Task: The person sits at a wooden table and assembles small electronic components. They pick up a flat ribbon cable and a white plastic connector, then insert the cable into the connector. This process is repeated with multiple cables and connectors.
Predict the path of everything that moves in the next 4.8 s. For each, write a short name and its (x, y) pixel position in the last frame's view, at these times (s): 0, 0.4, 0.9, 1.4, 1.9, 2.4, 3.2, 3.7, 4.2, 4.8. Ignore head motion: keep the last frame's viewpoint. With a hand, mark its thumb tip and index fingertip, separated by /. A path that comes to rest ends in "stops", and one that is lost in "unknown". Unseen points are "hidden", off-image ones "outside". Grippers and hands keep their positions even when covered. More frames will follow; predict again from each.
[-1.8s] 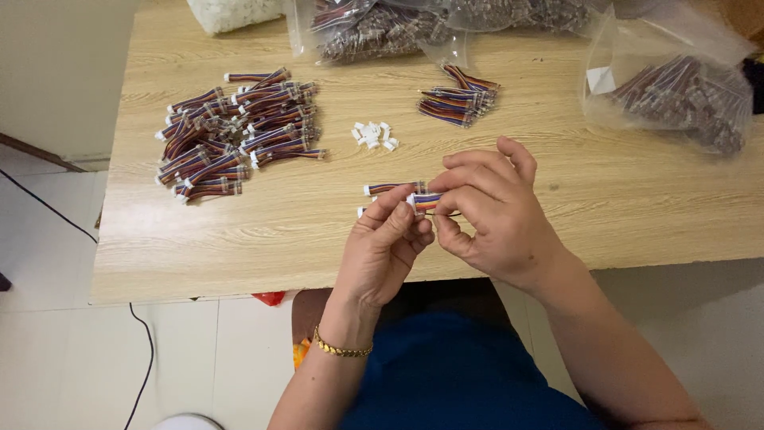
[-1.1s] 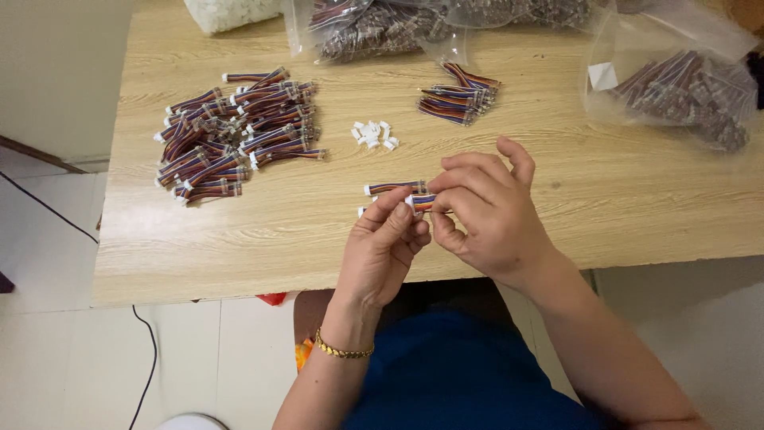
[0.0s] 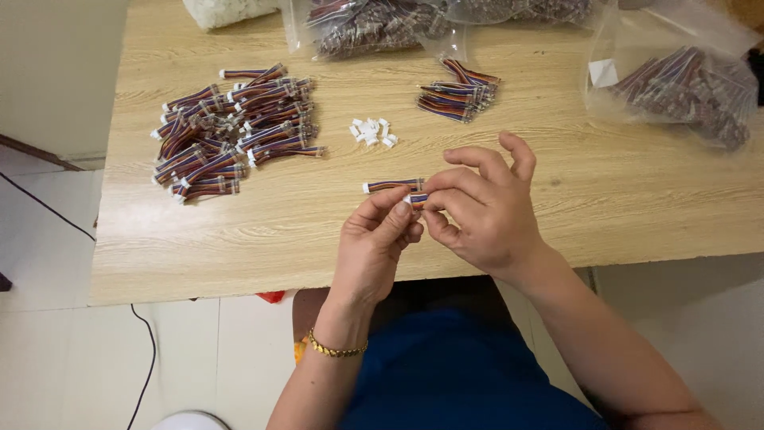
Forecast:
multicolored ribbon cable with white connector: (424, 199) (422, 203) (411, 205) (403, 199) (406, 192) (397, 179) (404, 190) stops
multicolored ribbon cable: hidden hidden hidden hidden hidden hidden (453, 117) (465, 126) (475, 120) (449, 140)
multicolored ribbon cable: hidden hidden hidden hidden hidden hidden (451, 106) (465, 116) (465, 124) (494, 128)
left hand: (406, 208)/(406, 193) (405, 212)/(407, 194) (400, 212)/(404, 198) (394, 204)/(396, 193) (381, 200)/(381, 186) (382, 191)/(377, 183) (413, 217)/(396, 184) (401, 229)/(400, 203) (401, 209)/(393, 179) (414, 193)/(405, 161)
right hand: (430, 197)/(439, 212) (424, 203)/(434, 216) (414, 208)/(422, 215) (401, 204)/(410, 207) (424, 190)/(418, 181) (461, 129)/(467, 128) (476, 119)/(479, 120) (466, 138)/(476, 126) (500, 112)/(497, 115) (475, 124)/(468, 124)

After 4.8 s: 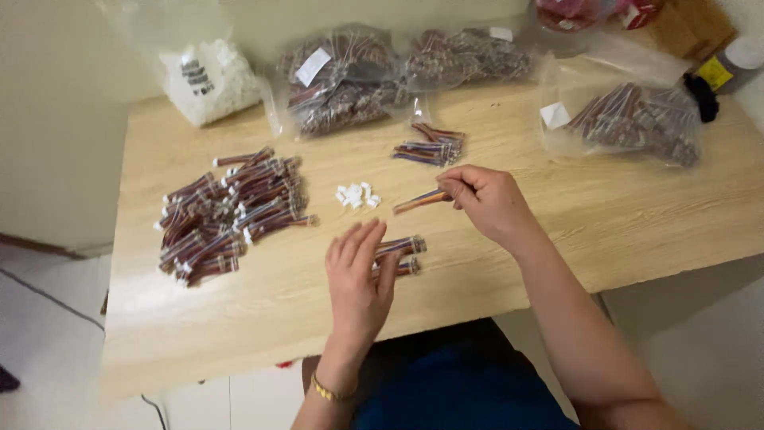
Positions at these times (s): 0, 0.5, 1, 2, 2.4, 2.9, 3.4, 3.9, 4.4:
multicolored ribbon cable: (424, 199) (404, 237) (411, 253) (419, 250) (426, 253) (415, 265) (412, 266) (405, 254) (404, 250)
multicolored ribbon cable: (467, 192) (504, 199) stops
left hand: (398, 252)/(385, 226) (405, 256)/(409, 247) (411, 265)/(417, 260) (404, 265)/(413, 271) (402, 268)/(407, 272) (405, 271)/(411, 271) (405, 267)/(409, 272) (391, 251)/(396, 246) (391, 245)/(394, 244)
right hand: (444, 183)/(438, 183) (415, 231)/(407, 212) (410, 238)/(403, 228) (428, 234)/(422, 222) (446, 231)/(438, 213) (414, 263)/(426, 266) (412, 266)/(423, 270) (406, 255)/(406, 259) (405, 250)/(403, 254)

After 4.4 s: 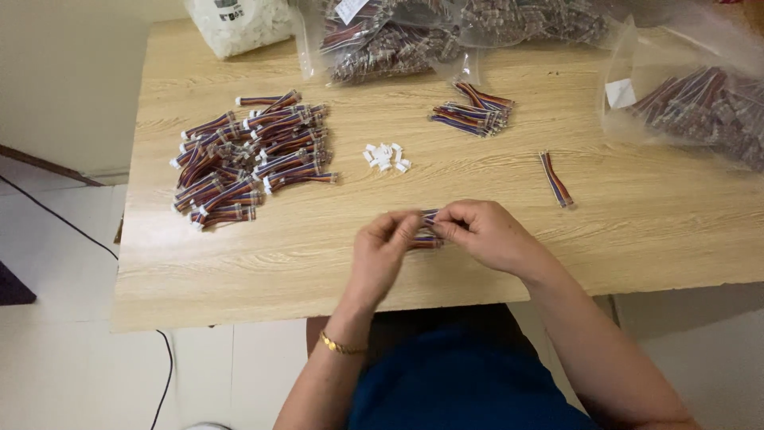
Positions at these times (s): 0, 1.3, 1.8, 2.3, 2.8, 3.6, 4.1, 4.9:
multicolored ribbon cable: (434, 225) (436, 222) (431, 254) stops
small white plastic connector: hidden (407, 218) (408, 250) stops
left hand: (422, 218)/(424, 216) (403, 217)/(409, 204) (398, 248)/(409, 233) (400, 248)/(411, 234) (401, 250)/(409, 234) stops
right hand: (435, 225)/(432, 229) (434, 221)/(437, 231) (431, 257)/(436, 268) (433, 259)/(439, 271) (434, 259)/(439, 269) (436, 263)/(444, 268) stops

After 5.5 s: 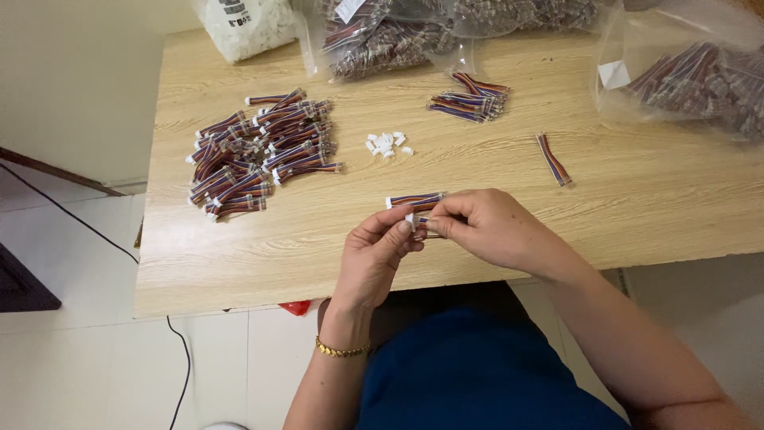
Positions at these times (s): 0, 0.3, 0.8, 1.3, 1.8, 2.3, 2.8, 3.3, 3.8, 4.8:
small white plastic connector: (411, 221) (412, 219) (412, 221) (413, 222) (414, 227) (412, 228) (412, 228) (417, 227) (416, 231) (429, 226)
left hand: (407, 223)/(410, 207) (410, 223)/(413, 207) (408, 222)/(412, 208) (411, 226)/(412, 210) (411, 232)/(413, 216) (409, 233)/(413, 217) (409, 231)/(412, 216) (416, 231)/(420, 216) (417, 236)/(420, 224) (431, 230)/(433, 222)
right hand: (432, 224)/(433, 233) (432, 219)/(440, 225) (433, 223)/(443, 231) (436, 226)/(445, 232) (437, 230)/(447, 235) (436, 232)/(439, 237) (432, 230)/(441, 234) (437, 231)/(445, 235) (435, 233)/(445, 237) (447, 224)/(457, 231)

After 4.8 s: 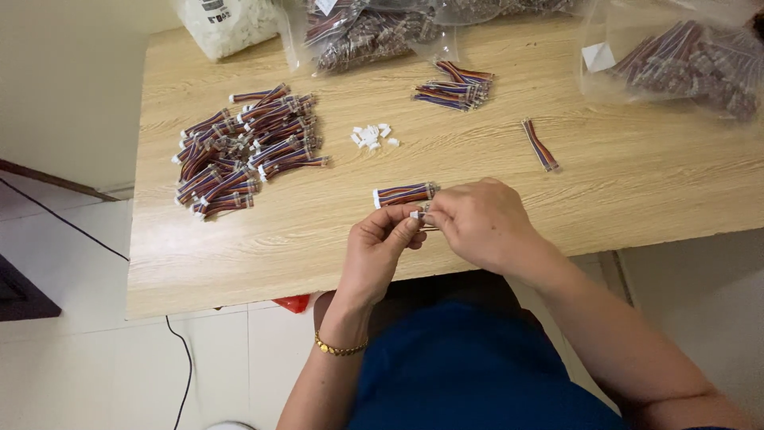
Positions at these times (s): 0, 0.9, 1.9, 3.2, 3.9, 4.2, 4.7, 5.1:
multicolored ribbon cable: (426, 215) (420, 217) (415, 216) (417, 198) (424, 190) (423, 195) (428, 197) (427, 201)
small white plastic connector: (414, 215) (408, 218) (405, 215) (381, 190) (390, 179) (397, 188) (404, 191) (404, 198)
left hand: (416, 219)/(419, 211) (410, 222)/(412, 211) (405, 217)/(409, 209) (427, 209)/(425, 209) (393, 198)/(398, 202) (403, 202)/(407, 205) (402, 208)/(406, 207) (388, 203)/(395, 204)
right hand: (431, 212)/(442, 219) (419, 218)/(432, 224) (420, 215)/(427, 219) (430, 200)/(429, 205) (436, 197)/(438, 200) (427, 199)/(418, 185) (423, 211)/(424, 212) (424, 214)/(424, 215)

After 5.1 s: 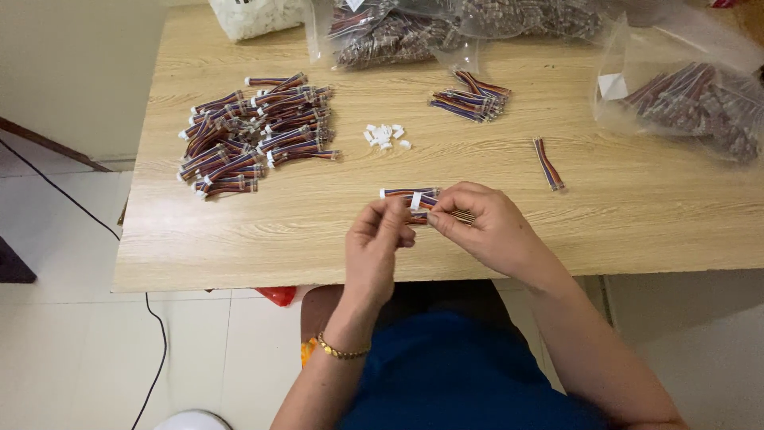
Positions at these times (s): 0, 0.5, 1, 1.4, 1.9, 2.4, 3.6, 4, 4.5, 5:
small white plastic connector: (415, 201) (407, 210) (410, 218) (412, 219) (412, 220) (411, 219) stops
left hand: (398, 204)/(404, 206) (401, 207)/(408, 204) (403, 216)/(413, 204) (406, 217)/(417, 204) (406, 217)/(415, 206) (409, 216)/(417, 204) (415, 216)/(419, 199) stops
right hand: (434, 219)/(434, 219) (428, 235)/(429, 236) (433, 229)/(442, 235) (436, 228)/(443, 235) (434, 226)/(443, 235) (436, 224)/(442, 231) (438, 219)/(448, 229) (438, 219)/(450, 230) (436, 220)/(443, 227) (434, 218)/(440, 225)

